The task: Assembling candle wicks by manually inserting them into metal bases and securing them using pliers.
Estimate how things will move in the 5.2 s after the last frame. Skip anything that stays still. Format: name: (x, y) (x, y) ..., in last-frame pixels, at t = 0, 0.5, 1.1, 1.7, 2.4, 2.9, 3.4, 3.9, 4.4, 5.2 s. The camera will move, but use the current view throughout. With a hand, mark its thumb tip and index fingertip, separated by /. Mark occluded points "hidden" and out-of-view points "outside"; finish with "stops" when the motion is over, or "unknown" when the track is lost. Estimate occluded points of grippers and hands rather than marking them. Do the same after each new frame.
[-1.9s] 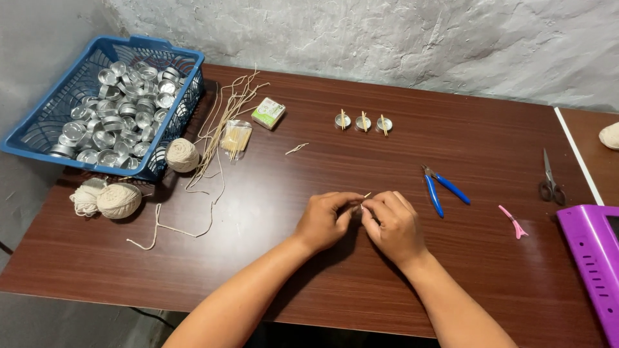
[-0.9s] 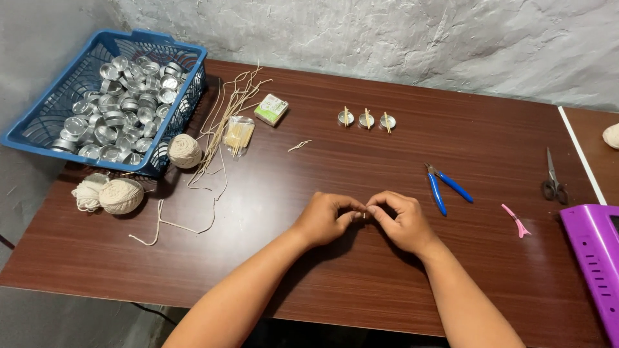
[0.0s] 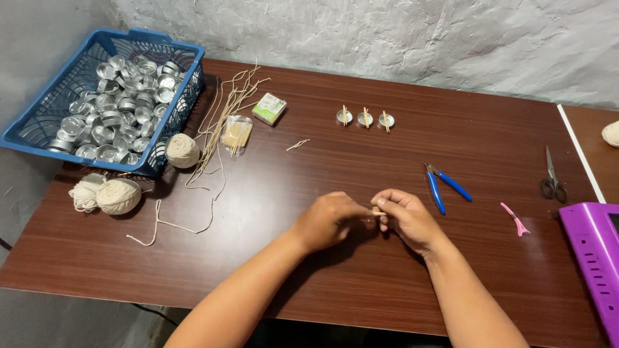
wooden sticks with wick: (377, 214) (371, 207) (373, 200) (363, 207) (368, 213) (371, 212) (366, 206) (363, 209) (366, 199) (368, 204)
left hand: (355, 218)/(370, 217) (355, 210)/(366, 207) (354, 204)/(367, 203) (359, 209)/(365, 204) (358, 215)/(360, 216) (360, 215)/(365, 217) (356, 210)/(361, 203) (352, 208)/(356, 210) (356, 201)/(357, 196) (364, 209)/(365, 209)
right hand: (377, 201)/(371, 202) (368, 209)/(365, 204) (369, 204)/(366, 206) (367, 209)/(364, 200) (369, 214)/(365, 215) (376, 209)/(371, 213) (369, 208)/(368, 200) (368, 208)/(365, 204) (370, 210)/(368, 192) (366, 207)/(363, 207)

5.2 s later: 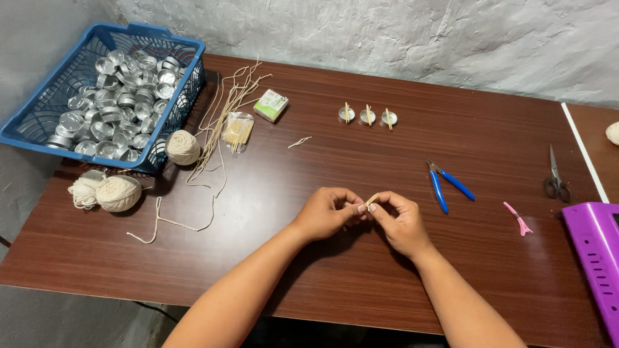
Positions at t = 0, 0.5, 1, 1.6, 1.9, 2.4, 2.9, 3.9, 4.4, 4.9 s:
left hand: (365, 207)/(366, 207) (362, 210)/(364, 207) (361, 209)/(363, 208) (361, 213)/(365, 213) (361, 213)/(363, 211) (363, 202)/(364, 195) (365, 201)/(364, 194) (77, 119)/(85, 116) (69, 134)/(78, 137) (285, 177)/(287, 156)

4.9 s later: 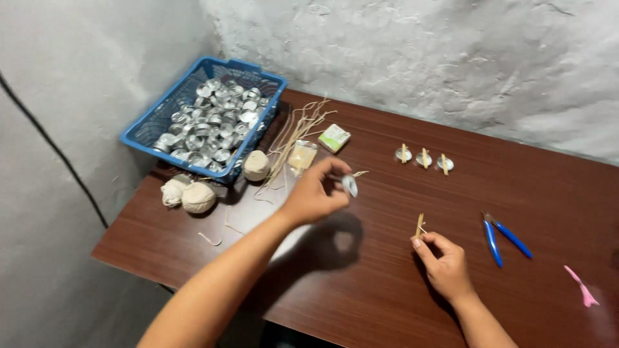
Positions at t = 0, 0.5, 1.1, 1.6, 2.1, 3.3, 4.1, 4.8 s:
wooden sticks with wick: (420, 226) (416, 232) (414, 237) (414, 237) (412, 237) (468, 174) (465, 167) (466, 168)
metal tealight cup: (349, 186) (408, 230) (410, 237) (410, 236) (410, 237) (467, 173) (464, 167) (465, 167)
left hand: (344, 195)/(349, 176) (401, 243)/(405, 221) (400, 250)/(401, 213) (400, 247)/(402, 214) (397, 246)/(401, 214) (388, 241)/(399, 223) (387, 240)/(399, 223) (361, 200)/(369, 190)
right hand: (416, 242)/(414, 243) (416, 249)/(413, 249) (415, 255)/(411, 261) (414, 254)/(412, 268) (414, 257)/(426, 255) (460, 179)/(475, 175) (457, 173)/(472, 167) (427, 254)/(426, 250)

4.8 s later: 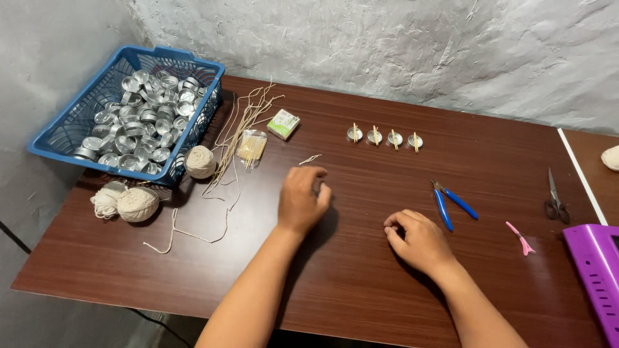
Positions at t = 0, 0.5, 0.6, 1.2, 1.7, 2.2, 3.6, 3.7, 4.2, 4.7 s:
longer cut wick piece: (306, 161) (310, 164) (311, 164) (304, 161) (304, 162) (309, 161) (305, 168) (305, 176) stops
left hand: (321, 186)/(327, 175) (306, 172)/(305, 160) (306, 171)/(303, 166) (300, 163)/(299, 162) (301, 170)/(298, 158) (304, 169)/(305, 163) (304, 171)/(300, 168) (304, 172)/(297, 161) (246, 166)/(244, 164) (249, 165)/(248, 163)

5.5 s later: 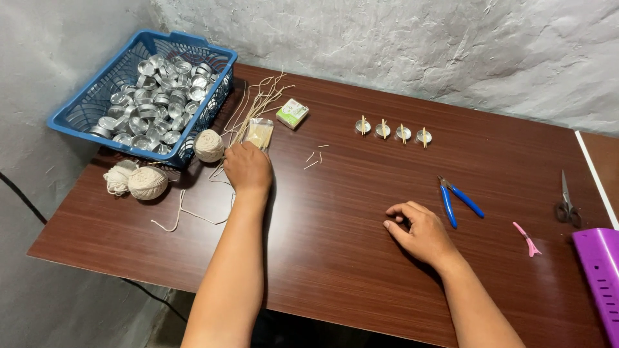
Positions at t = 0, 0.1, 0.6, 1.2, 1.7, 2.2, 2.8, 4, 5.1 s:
pair of wooden toothpicks: hidden hidden (276, 148) (386, 209) (389, 211) (379, 218) (363, 201) (326, 188) (326, 188)
pink plastic clip: (527, 239) (527, 239) (527, 239) (527, 239) (527, 239) (527, 239) (527, 239) (411, 209) (386, 218)
left hand: (257, 150)/(249, 152) (256, 151)/(247, 152) (267, 159)/(259, 162) (379, 212)/(375, 213) (381, 217)/(384, 213) (370, 224)/(372, 219) (356, 209)/(351, 207) (372, 212)/(379, 187) (373, 210)/(368, 211)
right hand: (388, 224)/(387, 214) (387, 225)/(387, 213) (388, 225)/(386, 214) (384, 211)/(379, 206) (385, 211)/(381, 209) (379, 217)/(375, 215) (413, 203)/(414, 193) (412, 217)/(405, 210) (394, 216)/(392, 216)

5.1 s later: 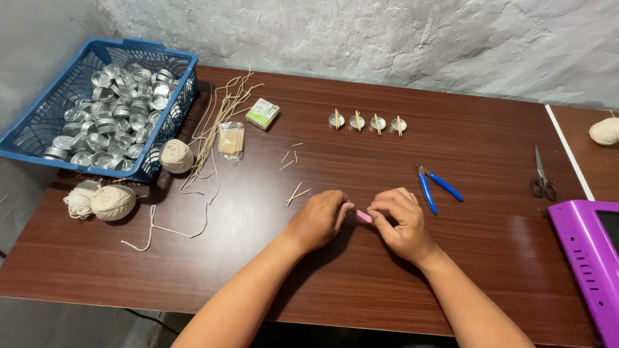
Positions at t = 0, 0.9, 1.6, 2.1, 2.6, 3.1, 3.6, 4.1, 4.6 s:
pink plastic clip: (362, 215) (361, 206) (359, 204) (342, 180) (341, 186) (343, 187) (343, 187) (342, 190) (334, 183)
blue-handled pliers: (434, 187) (434, 187) (428, 186) (427, 190) (372, 204) stops
left hand: (350, 206)/(346, 207) (351, 197)/(352, 207) (348, 208)/(348, 206) (337, 189)/(340, 181) (342, 192)/(343, 188) (343, 194)/(345, 189) (342, 195)/(345, 189) (341, 195)/(342, 190) (330, 188)/(332, 184)
right hand: (370, 211)/(369, 211) (383, 201)/(381, 202) (414, 191)/(427, 166) (421, 203)/(441, 183) (375, 222)/(373, 196) (374, 223)/(371, 198) (375, 221)/(370, 200) (369, 217)/(371, 205) (367, 213)/(373, 200)

